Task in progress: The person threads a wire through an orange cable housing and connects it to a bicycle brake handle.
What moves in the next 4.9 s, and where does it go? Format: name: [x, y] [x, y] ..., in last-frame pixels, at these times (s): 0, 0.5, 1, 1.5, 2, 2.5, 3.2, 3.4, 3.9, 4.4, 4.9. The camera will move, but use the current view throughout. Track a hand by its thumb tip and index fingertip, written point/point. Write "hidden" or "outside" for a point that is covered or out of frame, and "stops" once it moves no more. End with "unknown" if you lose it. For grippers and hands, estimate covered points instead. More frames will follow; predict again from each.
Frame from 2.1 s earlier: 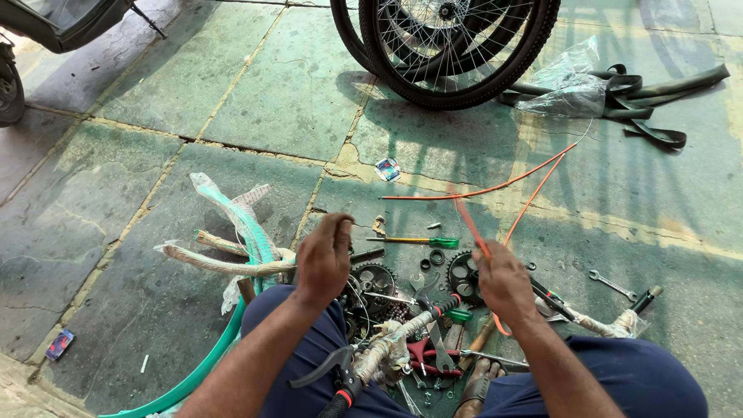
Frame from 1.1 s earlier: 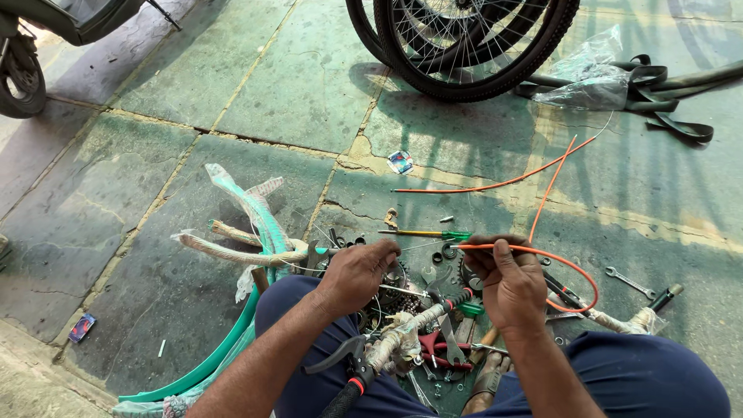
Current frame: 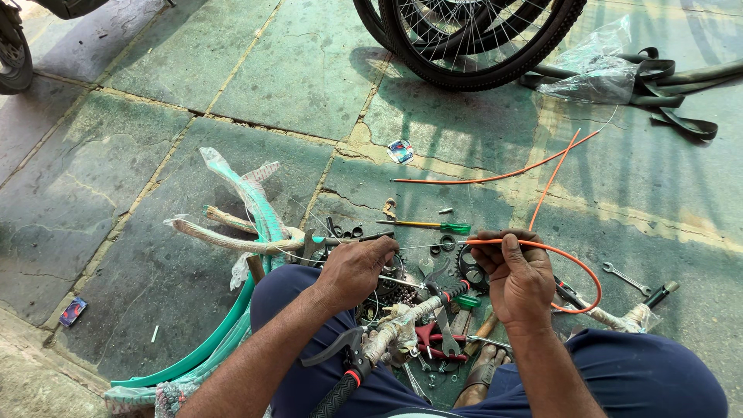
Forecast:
long orange cable housing: [590, 279] [559, 289] [594, 276] [624, 274] [586, 283] [572, 289] [574, 295] [554, 301] [559, 306] [549, 304] [533, 311]
thin steel brake wire: [418, 246] [402, 261] [414, 248] [425, 236] [436, 250] [426, 242] [426, 248] [426, 254] [423, 263] [411, 282] [409, 268]
left hand: [390, 253]/[395, 250] [414, 265]/[411, 254] [413, 247]/[406, 234] [419, 245]/[413, 242] [421, 262]/[419, 259] [410, 250]/[411, 247] [412, 257]/[411, 255] [414, 261]/[413, 259] [414, 270]/[413, 270] [412, 278]/[409, 275] [407, 275]/[402, 272]
right hand: [511, 237]/[503, 235] [472, 251]/[465, 249] [511, 236]/[507, 234] [541, 229]/[539, 230] [504, 235]/[504, 234] [489, 243]/[484, 233] [483, 242]/[483, 250] [464, 246]/[464, 251] [450, 250]/[451, 258] [418, 272]/[418, 296] [437, 277]/[427, 269]

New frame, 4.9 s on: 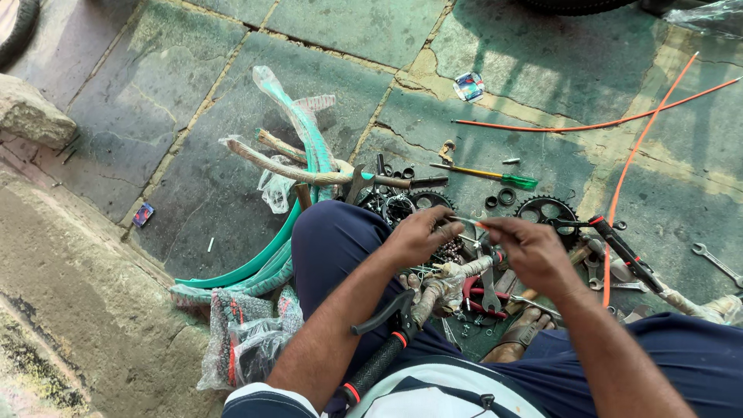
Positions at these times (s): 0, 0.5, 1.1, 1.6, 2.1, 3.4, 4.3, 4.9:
long orange cable housing: [606, 290] [621, 269] [628, 239] [644, 223] [627, 213] [623, 196] outside [612, 276]
thin steel brake wire: [462, 219] [455, 238] [451, 245] [439, 263] hidden hidden hidden hidden
left hand: [458, 228]/[453, 223] [440, 246]/[441, 241] [436, 245]/[442, 240] [435, 253]/[433, 249] [416, 220]/[425, 224] [478, 243]/[467, 252] [439, 237]/[442, 251] [468, 244]/[474, 259]
right hand: [493, 234]/[482, 224] [497, 235]/[488, 231] [476, 243]/[468, 240] [456, 262]/[447, 259] [430, 293]/[418, 294] [457, 290]/[453, 284] [728, 229]/[735, 225] [493, 276]/[502, 272]

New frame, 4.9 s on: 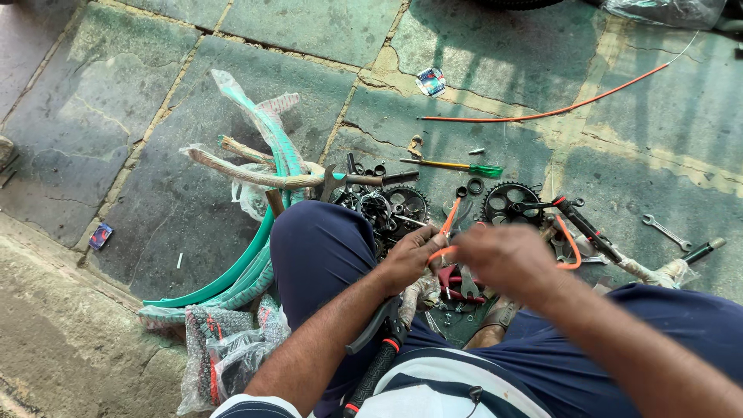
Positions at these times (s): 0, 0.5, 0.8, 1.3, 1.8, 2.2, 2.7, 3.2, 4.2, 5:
long orange cable housing: [569, 250] [518, 203] [476, 226] [431, 240] [459, 265] [455, 275] [455, 274] [448, 258] [455, 256] [437, 274]
left hand: [439, 233]/[446, 248] [430, 223]/[431, 243] [419, 221]/[422, 240] [416, 219]/[422, 246] [428, 229]/[426, 255] [430, 228]/[432, 245] [431, 227]/[429, 250] [415, 222]/[417, 248] [418, 221]/[422, 247] [429, 278]/[421, 252]

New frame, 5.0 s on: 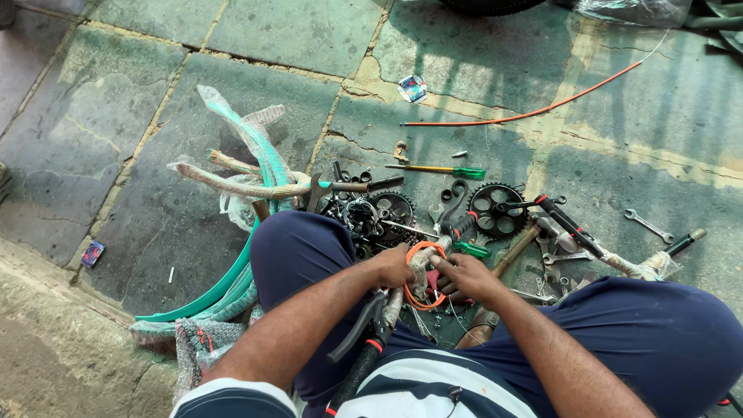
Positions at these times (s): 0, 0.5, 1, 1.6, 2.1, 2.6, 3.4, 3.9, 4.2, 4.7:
long orange cable housing: [426, 276] [545, 114] [419, 210] [442, 235] stops
short orange cable housing: [534, 113] [534, 113] [534, 113] [534, 113] [534, 89] [519, 99] hidden hidden hidden [448, 177]
handlebar with black grips and brake levers: [409, 279] [526, 114] [419, 226] [431, 257] [470, 232] stops
thin steel brake wire: [657, 46] [657, 46] [657, 46] [657, 46] [657, 46] outside hidden hidden hidden hidden
left hand: [418, 279]/[409, 254] [506, 197]/[489, 118] [309, 210]/[304, 190] [336, 275]/[327, 262] unknown
right hand: [433, 255]/[437, 269] [509, 117]/[508, 117] [410, 241]/[412, 230] [466, 172]/[477, 161] [485, 125]/[484, 111] [487, 128]/[483, 125] [449, 181]/[454, 157] unknown

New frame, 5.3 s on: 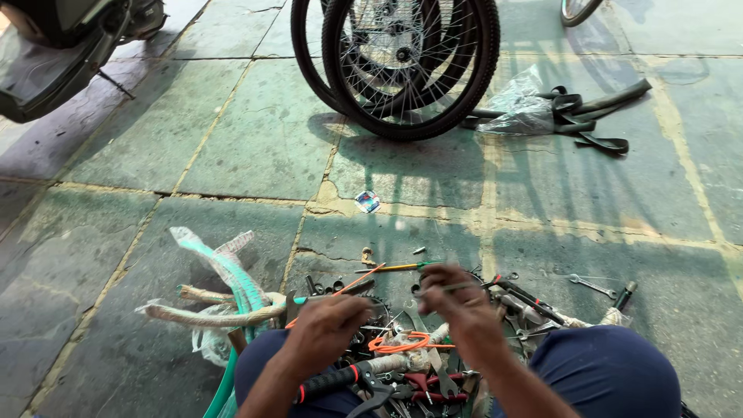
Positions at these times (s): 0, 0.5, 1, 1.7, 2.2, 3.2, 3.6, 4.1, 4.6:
short orange cable housing: [337, 294] [301, 300] [298, 299] hidden hidden [322, 271] stops
handlebar with black grips and brake levers: [401, 362] [402, 347] [377, 319] [389, 277] [382, 276] [386, 276] [386, 274] [388, 273] [387, 265]
thin steel brake wire: [459, 287] [495, 367] [509, 331] [544, 312] [557, 355] [553, 365] [549, 372] [541, 385] [557, 338]
left hand: [367, 314]/[369, 306] [289, 311]/[289, 304] [299, 327]/[286, 298] [416, 260]/[390, 226] [408, 247]/[385, 235] [413, 245]/[390, 228] [416, 245]/[391, 227] [416, 244]/[393, 226] [414, 233]/[390, 216]
right hand: [447, 284]/[435, 278] [379, 343]/[364, 326] [359, 337]/[354, 318] [424, 264]/[417, 240] [454, 318]/[462, 309] [436, 303]/[440, 298] [436, 302]/[439, 302] [435, 301]/[437, 301] [416, 299]/[427, 282]

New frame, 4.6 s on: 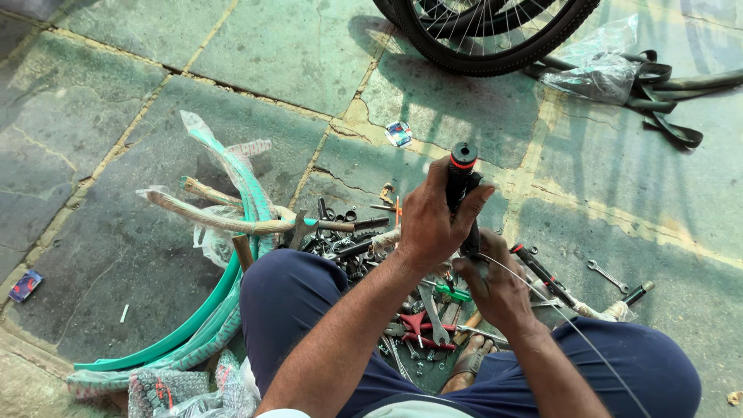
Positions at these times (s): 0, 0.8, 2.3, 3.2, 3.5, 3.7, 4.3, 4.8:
handlebar with black grips and brake levers: [455, 223] [452, 209] [466, 206] [472, 206] [470, 205] [470, 206] [462, 204] [455, 204]
thin steel brake wire: [569, 322] hidden [517, 174] [504, 227] [498, 228] [500, 226] [502, 219] [498, 217]
left hand: [492, 193]/[463, 167] [479, 162]/[468, 126] [507, 190]/[506, 168] [513, 197]/[511, 170] [512, 194]/[508, 172] [513, 196]/[508, 172] [505, 190]/[499, 166] [483, 217]/[490, 173]
right hand: [463, 262]/[475, 246] [450, 271]/[459, 267] [486, 246]/[494, 229] [510, 234]/[508, 227] [503, 230]/[499, 232] [504, 228]/[500, 230] [505, 231]/[508, 230] [509, 229]/[507, 225]

